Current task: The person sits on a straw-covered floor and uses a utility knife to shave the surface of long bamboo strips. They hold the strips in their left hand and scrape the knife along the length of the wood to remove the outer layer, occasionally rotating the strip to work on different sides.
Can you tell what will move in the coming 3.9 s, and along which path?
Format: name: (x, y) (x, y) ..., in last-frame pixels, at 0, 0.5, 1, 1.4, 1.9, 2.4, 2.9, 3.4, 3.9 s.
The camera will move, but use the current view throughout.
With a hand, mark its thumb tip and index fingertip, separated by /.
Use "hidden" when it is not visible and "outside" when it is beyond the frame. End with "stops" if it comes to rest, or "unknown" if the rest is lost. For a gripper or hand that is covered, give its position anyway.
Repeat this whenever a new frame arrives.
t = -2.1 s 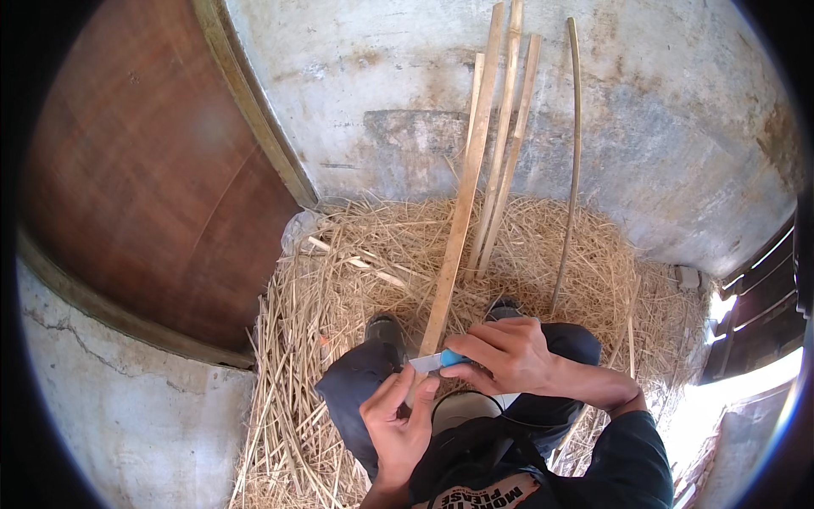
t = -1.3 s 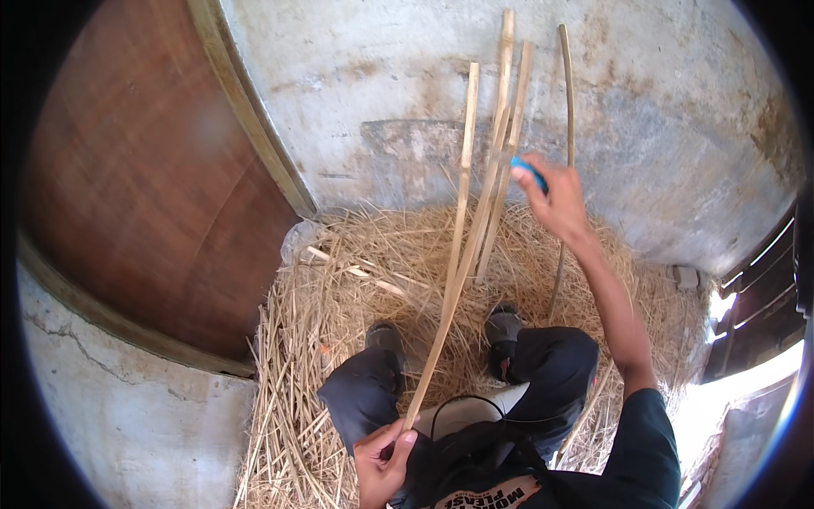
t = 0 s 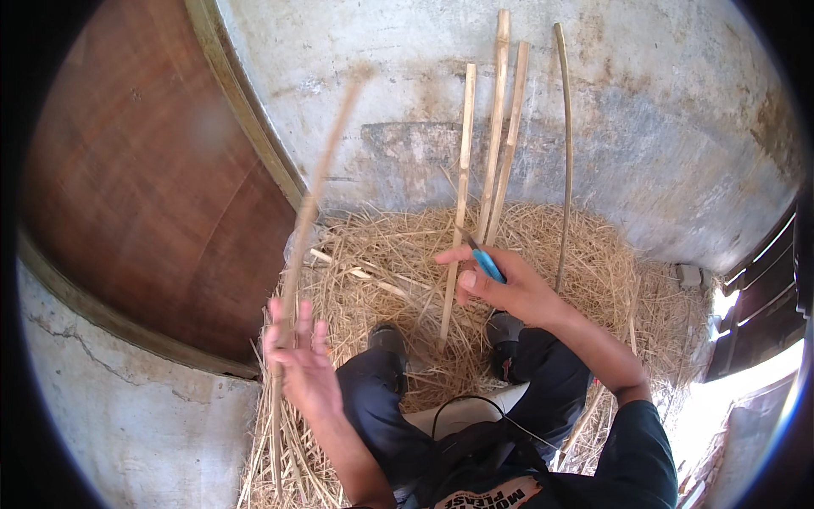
blue utility knife: (486, 262) (517, 230) (551, 208) (561, 205) (568, 201) (463, 355) (450, 339) (459, 298) (520, 214)
long flat bamboo strip: (300, 248) (430, 313) (453, 299) (464, 276) (482, 266) (491, 225) (460, 228) (454, 240) (469, 276)
left hand: (271, 357)/(272, 318) (431, 350)/(416, 301) (390, 406)/(364, 378) (393, 388)/(394, 373) (411, 392)/(401, 377) (435, 391)/(428, 368) (428, 382)/(419, 360) (423, 396)/(423, 380) (412, 423)/(419, 409)
right hand: (460, 279)/(443, 260) (489, 225)/(479, 233) (532, 188)/(518, 198) (545, 178)/(524, 175) (534, 190)/(523, 171) (460, 374)/(466, 338) (452, 352)/(461, 325) (466, 301)/(473, 279) (511, 217)/(514, 209)

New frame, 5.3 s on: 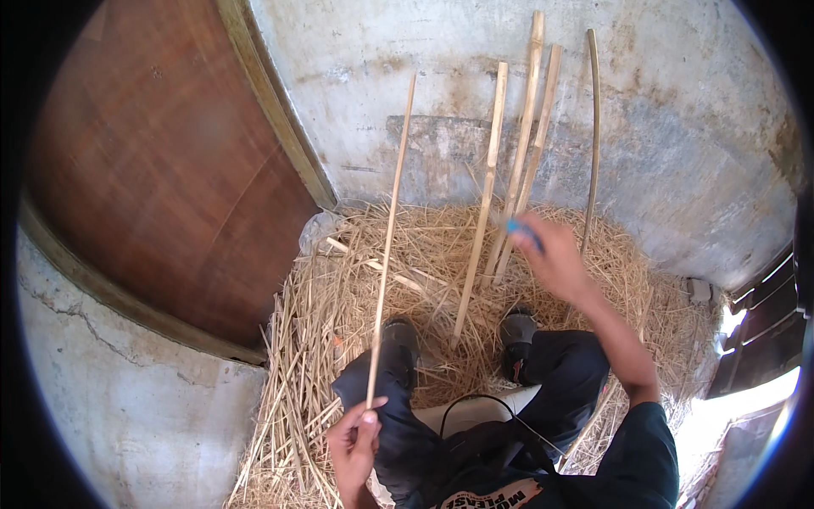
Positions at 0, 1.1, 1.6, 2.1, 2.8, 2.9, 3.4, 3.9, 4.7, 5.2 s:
blue utility knife: (519, 230) (458, 352) (502, 256) (533, 193) (545, 176) (518, 237) (461, 348) (519, 248) (523, 268) (533, 258)
long flat bamboo strip: (389, 242) (478, 225) (478, 242) (482, 271) (428, 263) (443, 251) (479, 231) (489, 261) (503, 255) (515, 254)
left hand: (370, 416)/(379, 404) (437, 387)/(437, 367) (435, 400)/(433, 383) (428, 428)/(428, 412) (393, 413)/(407, 406) (405, 402)/(419, 394) (435, 388)/(441, 372) (440, 409)/(439, 397) (428, 395)/(427, 380) (452, 382)/(438, 356)
right hand: (508, 235)/(509, 226) (459, 369)/(466, 339) (493, 287)/(501, 268) (523, 196)/(522, 192) (534, 177)/(531, 182) (507, 244)/(509, 237) (462, 364)/(471, 337) (509, 260)/(512, 249) (490, 284)/(485, 262) (495, 274)/(486, 273)

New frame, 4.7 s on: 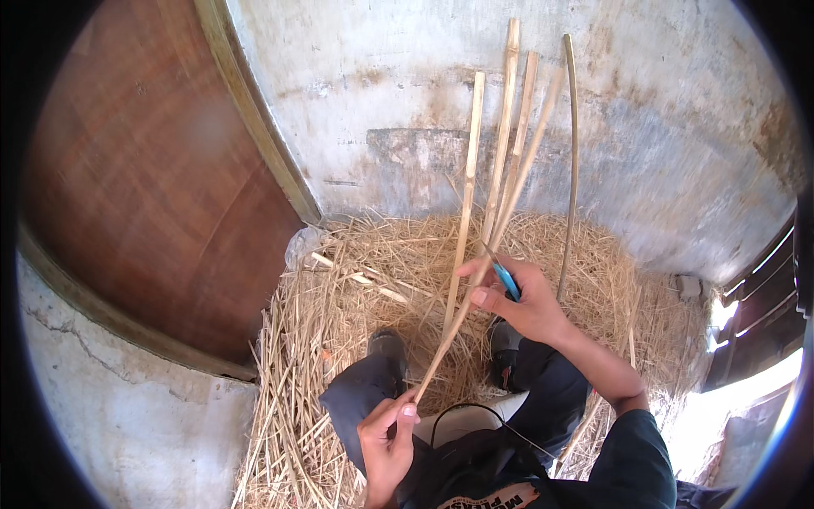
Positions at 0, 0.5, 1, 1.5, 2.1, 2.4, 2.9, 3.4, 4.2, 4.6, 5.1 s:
blue utility knife: (505, 277) (514, 268) (474, 340) (460, 339) (544, 215) (584, 165) (503, 297) (455, 359) (550, 225) (569, 239) (550, 290)
long flat bamboo strip: (485, 265) (497, 264) (494, 222) (486, 220) (487, 281) (466, 287) (457, 240) (494, 228) (484, 256) (425, 249) (401, 328)
left hand: (414, 404)/(413, 390) (437, 391)/(423, 366) (428, 387)/(425, 365) (429, 384)/(425, 363) (422, 429)/(429, 415) (393, 438)/(400, 422) (401, 397)/(425, 401) (429, 398)/(429, 380) (419, 418)/(427, 407) (365, 401)/(367, 387) (411, 337)/(414, 319)
right hand: (472, 294)/(467, 272) (477, 285)/(468, 284) (467, 354)/(471, 325) (455, 353)/(463, 325) (535, 211)/(534, 208) (573, 156)/(568, 161) (492, 309)/(496, 286) (456, 376)/(456, 345) (535, 232)/(537, 228) (556, 241)/(559, 237) (530, 306)/(538, 272)

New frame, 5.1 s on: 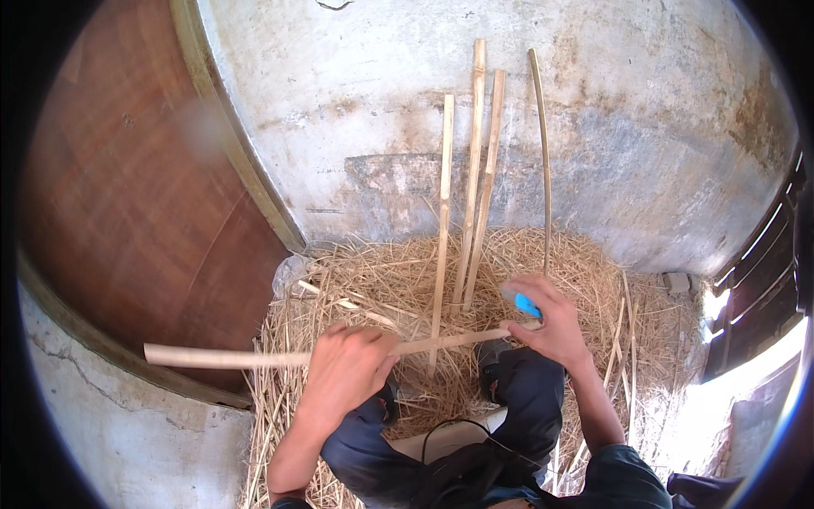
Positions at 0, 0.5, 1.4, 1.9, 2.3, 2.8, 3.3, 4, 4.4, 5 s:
blue utility knife: (525, 304) (543, 328) (548, 233) (557, 232) (666, 240) (683, 316) (621, 397) (577, 447) (561, 449) (577, 453)
long flat bamboo strip: (382, 350) (384, 250) (474, 172) (509, 231) (648, 223) (687, 285) (624, 375) (578, 430) (558, 429) (558, 429)
left hand: (391, 359)/(393, 342) (415, 313)/(410, 295) (397, 308)/(401, 311) (365, 360)/(362, 351) (401, 389)/(400, 365) unknown
right hand: (507, 321)/(512, 288) (522, 330)/(526, 315) (516, 212)/(509, 183) (529, 215)/(518, 202) (658, 217)/(657, 202) (681, 299)/(683, 285) (609, 395)/(608, 393) (564, 449)/(564, 452) (552, 452)/(551, 455) (574, 446)/(578, 448)

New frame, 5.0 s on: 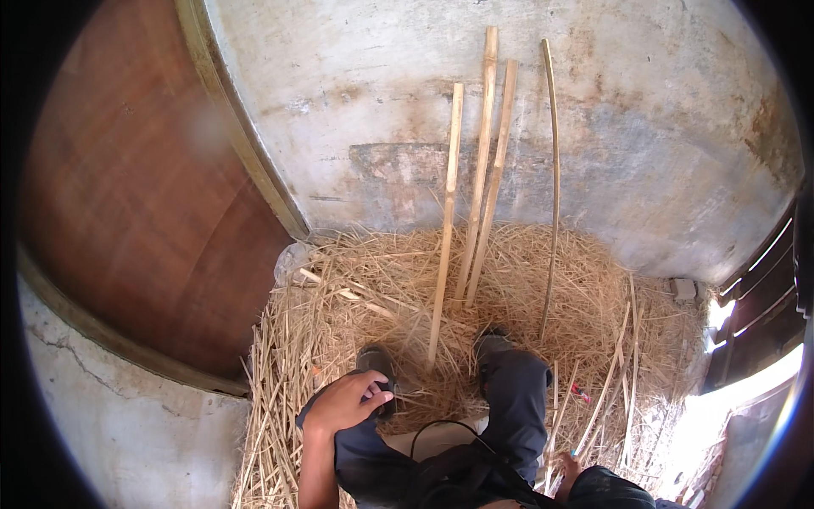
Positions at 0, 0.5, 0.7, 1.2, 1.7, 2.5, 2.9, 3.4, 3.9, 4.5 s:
blue utility knife: (572, 456) (571, 455) (570, 454) (569, 453) (604, 417) (546, 332) (572, 311) (616, 292) (627, 252) (606, 271)
long flat bamboo strip: (607, 386) (607, 386) (607, 386) (608, 404) (654, 330) (412, 168) (379, 199) (398, 267) (388, 257) (376, 280)
left hand: (389, 397)/(382, 384) (388, 398)/(380, 385) (390, 400)/(382, 387) (393, 398)/(384, 386) (392, 399)/(386, 385) (400, 383)/(396, 360) (341, 275)/(308, 235) (323, 257)/(333, 236) (289, 277)/(285, 240) (269, 268)/(282, 249)
right hand: (570, 448)/(575, 450) (563, 448)/(570, 449) (562, 448)/(569, 449) (564, 444)/(575, 443) (600, 410)/(601, 407) (521, 334)/(524, 328) (549, 313)/(550, 306) (599, 276)/(600, 270) (598, 243)/(612, 220) (575, 271)/(585, 248)

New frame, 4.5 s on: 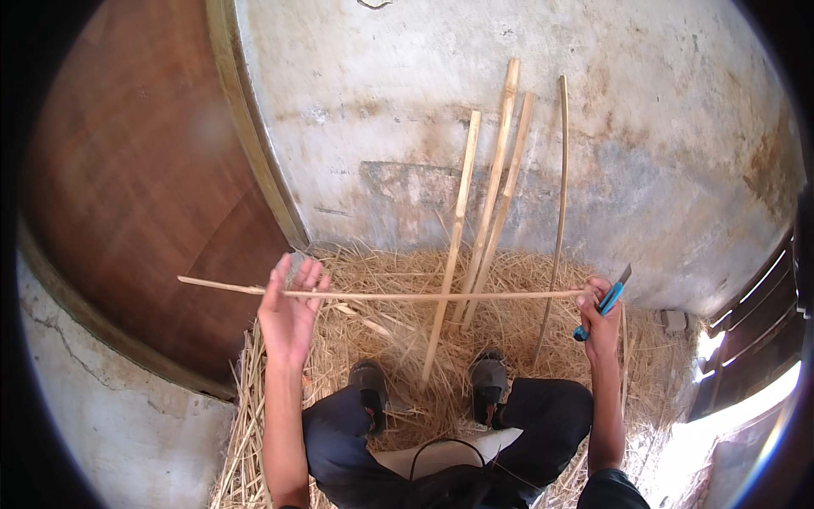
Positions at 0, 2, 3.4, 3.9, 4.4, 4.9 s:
blue utility knife: (607, 302) (556, 317) (562, 288) (461, 373) (449, 369) (447, 363)
long flat bamboo strip: (388, 296) (433, 287) (433, 367) (438, 366) (432, 366) (431, 365)
left hand: (281, 274)/(294, 255) (401, 328)/(413, 325) (428, 393)/(420, 374) (427, 389)/(433, 393) (432, 383)/(422, 393) (429, 380)/(422, 386)
right hand: (578, 301)/(589, 280) (541, 321)/(537, 311) (559, 287)/(541, 273) (457, 387)/(464, 361) (447, 382)/(455, 357) (444, 377)/(452, 352)

